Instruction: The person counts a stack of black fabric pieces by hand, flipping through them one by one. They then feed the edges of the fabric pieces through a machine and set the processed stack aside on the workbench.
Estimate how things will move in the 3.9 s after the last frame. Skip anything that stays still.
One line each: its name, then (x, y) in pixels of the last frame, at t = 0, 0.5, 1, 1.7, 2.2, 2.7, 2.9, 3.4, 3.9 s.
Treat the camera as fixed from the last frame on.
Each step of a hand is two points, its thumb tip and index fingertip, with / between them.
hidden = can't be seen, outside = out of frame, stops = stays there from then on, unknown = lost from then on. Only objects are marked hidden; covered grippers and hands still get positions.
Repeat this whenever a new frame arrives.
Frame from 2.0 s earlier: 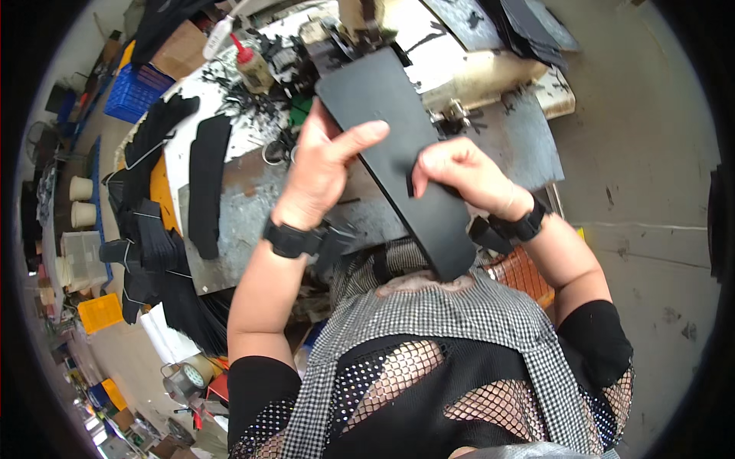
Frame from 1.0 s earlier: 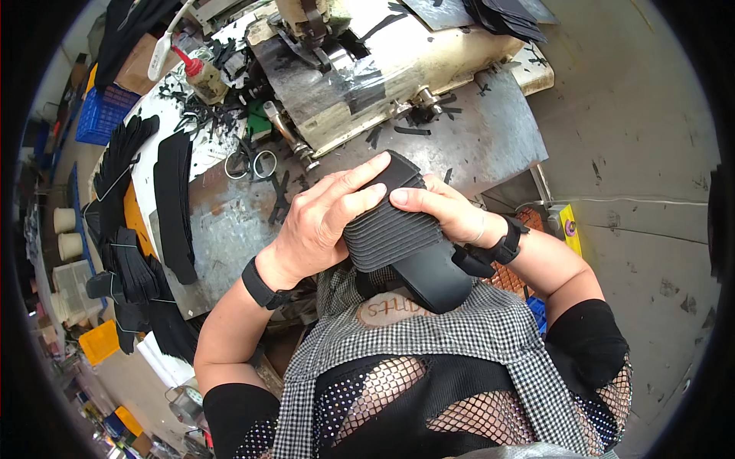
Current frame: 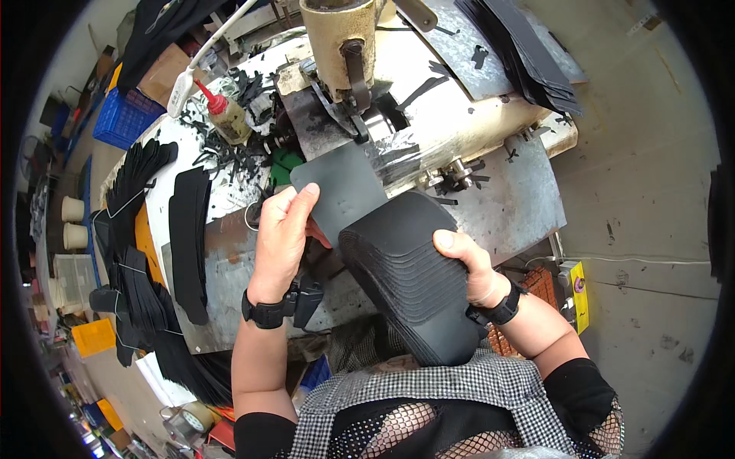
stack of black fabric pieces: (400, 250) (419, 270) (454, 233) (422, 250) (403, 268) (462, 234) (444, 254) (433, 278) (403, 273)
left hand: (307, 181)/(324, 200) (335, 239)/(386, 214) (359, 188)/(375, 203) (324, 190)/(348, 200) (327, 230)/(340, 212) (360, 193)/(378, 195) (348, 208)/(360, 201) (385, 262)/(418, 242) (324, 202)/(341, 208)
right hand: (437, 233)/(398, 240) (459, 261)/(423, 261) (496, 194)/(451, 205) (452, 202)/(411, 225) (428, 258)/(400, 267) (506, 207)/(467, 217) (492, 251)/(458, 247) (459, 269)/(428, 263) (436, 257)/(406, 266)

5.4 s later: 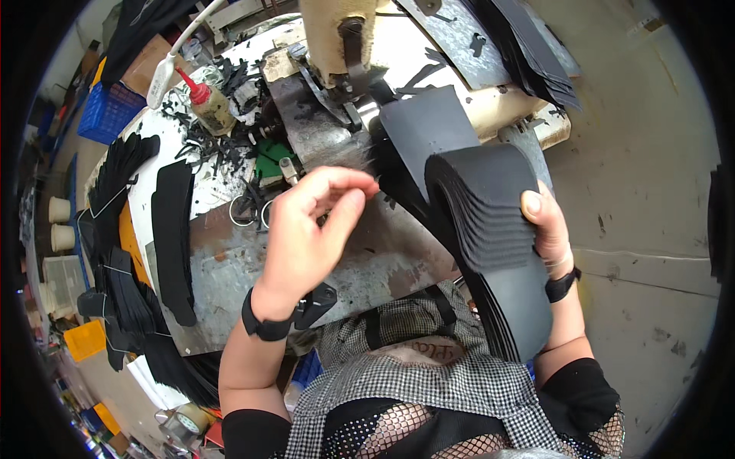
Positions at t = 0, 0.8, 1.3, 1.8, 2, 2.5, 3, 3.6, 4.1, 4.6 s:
stack of black fabric pieces: (477, 212) (426, 271) (402, 260) (476, 213) (426, 259) (420, 239) (400, 263) (466, 237) (411, 238) (407, 261)
left hand: (360, 199)/(366, 178) (395, 263)/(417, 209) (310, 201)/(328, 201) (365, 201)/(378, 191) (361, 289)/(393, 198) (302, 179)/(323, 176) (319, 217)/(332, 197) (390, 273)/(381, 182) (293, 178)/(314, 176) (339, 228)/(359, 199)
right hand: (524, 194)/(479, 187) (432, 279)/(408, 253) (419, 256)/(394, 228) (500, 198)/(478, 176) (461, 302)/(436, 221) (437, 205)/(414, 193) (419, 282)/(394, 238) (495, 276)/(472, 198) (423, 228)/(403, 203) (425, 301)/(406, 262)

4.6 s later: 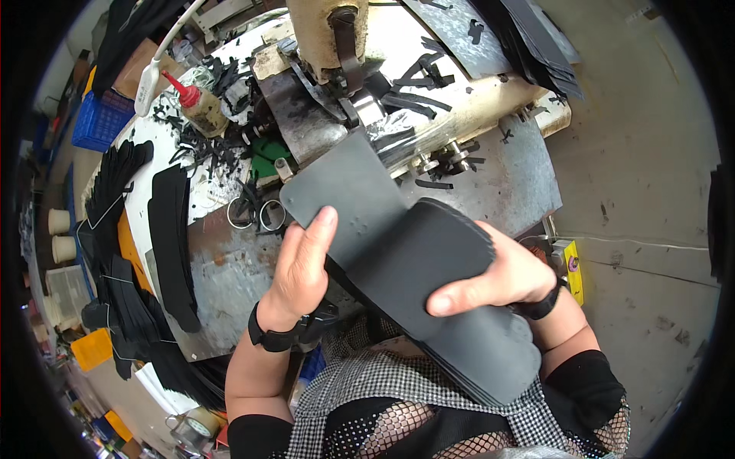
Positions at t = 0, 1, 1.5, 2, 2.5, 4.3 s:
stack of black fabric pieces: (411, 264) (436, 269) (472, 278) (417, 260) (413, 239) (458, 217)
left hand: (338, 232)/(358, 199) (342, 223)/(332, 204) (423, 308)/(453, 290) (324, 200)/(341, 200) (321, 183)/(345, 194) (329, 182)/(356, 190)
right hand: (431, 307)/(410, 264) (453, 319)/(432, 242) (469, 309)/(441, 245) (424, 281)/(400, 233) (417, 241)/(397, 206) (448, 228)/(432, 188)

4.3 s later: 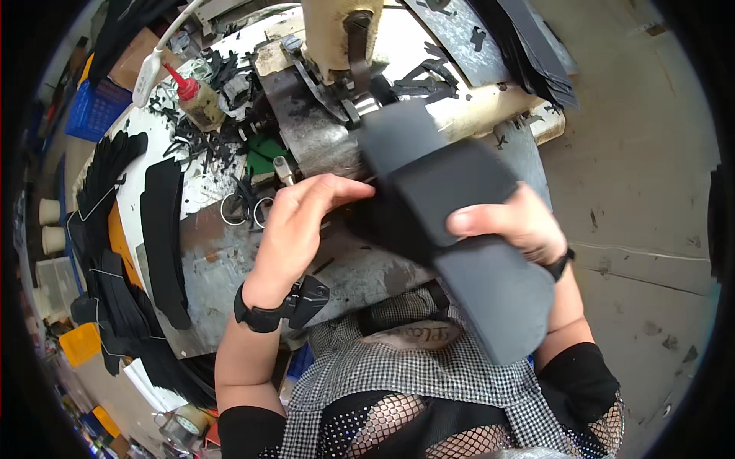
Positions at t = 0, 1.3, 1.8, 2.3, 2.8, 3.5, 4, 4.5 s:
stack of black fabric pieces: (457, 218) (403, 259) (397, 250) (445, 235) (395, 251) (472, 243) (380, 258) (426, 227)
left hand: (330, 179)/(356, 188) (333, 185)/(342, 217) (317, 177)/(317, 201) (362, 181)/(362, 203) (321, 176)/(341, 181) (417, 299)/(421, 184) (295, 179)/(308, 200) (346, 163)/(362, 174)
right hand: (448, 228)/(432, 190) (410, 292)/(390, 236) (392, 274)/(368, 226) (454, 269)/(429, 203) (395, 281)/(371, 227) (490, 305)/(462, 235) (392, 282)/(397, 282) (435, 229)/(442, 234)

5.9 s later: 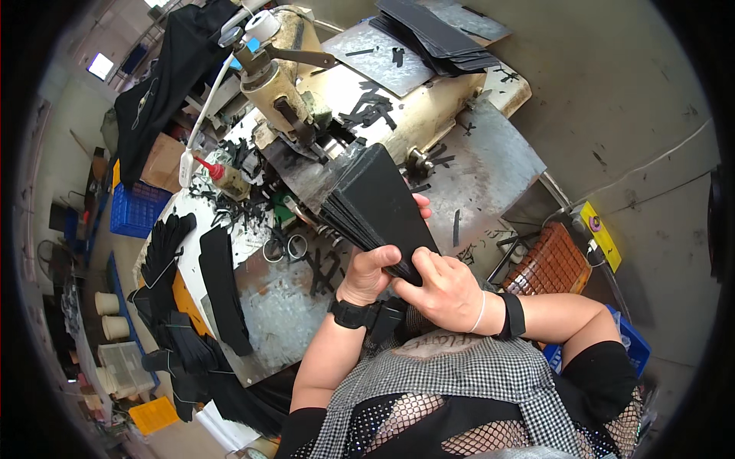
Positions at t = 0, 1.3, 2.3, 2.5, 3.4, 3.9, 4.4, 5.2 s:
stack of black fabric pieces: (381, 212) (376, 270) (386, 274) (376, 275) (319, 231) (311, 241) (319, 251) (312, 236)
black fabric piece: hidden hidden hidden hidden (324, 184) (413, 80) (399, 61) (386, 58)
bunch of black fabric scraps: (370, 109) (370, 109) (349, 101) hidden hidden hidden hidden hidden
left hand: (396, 249)/(406, 187) (244, 195)/(255, 175) (381, 278)/(374, 255) (365, 273)/(361, 255) (311, 192)/(312, 203) (300, 225)/(303, 224) (305, 238)/(308, 236) (298, 213)/(289, 234)
right hand: (411, 292)/(410, 284) (416, 253)/(415, 239) (343, 114)/(348, 94) (332, 61)/(330, 59) (400, 151)/(379, 144) (455, 72)/(457, 69) (436, 67)/(443, 62) (421, 96)/(421, 88)

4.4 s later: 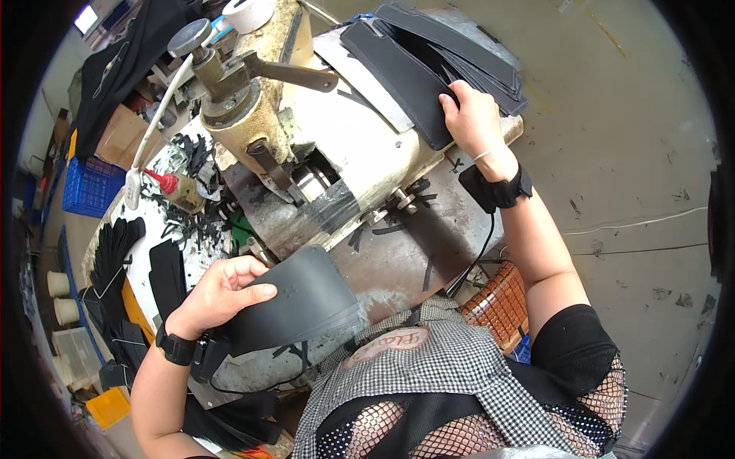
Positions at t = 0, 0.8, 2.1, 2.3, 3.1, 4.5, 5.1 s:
stack of black fabric pieces: (287, 304) (279, 286) (276, 290) (276, 282) (278, 291) (284, 278) (289, 285)
black fabric piece: hidden hidden (289, 244) (349, 184) (425, 94) hidden hidden
black fabric piece: hidden hidden hidden hidden hidden (321, 212) (424, 96)
left hand: (272, 290)/(275, 285) (264, 259)/(252, 281) (261, 253)/(264, 255) (265, 267)/(270, 248) (252, 282)/(254, 276) (266, 248)/(270, 241) (265, 246)/(271, 241)
right hand: (442, 96)/(449, 91) (425, 137)/(429, 129) (382, 227)/(347, 203) (436, 146)/(417, 136) (497, 99)/(502, 90) (420, 168)/(395, 156) (395, 211)/(360, 182)

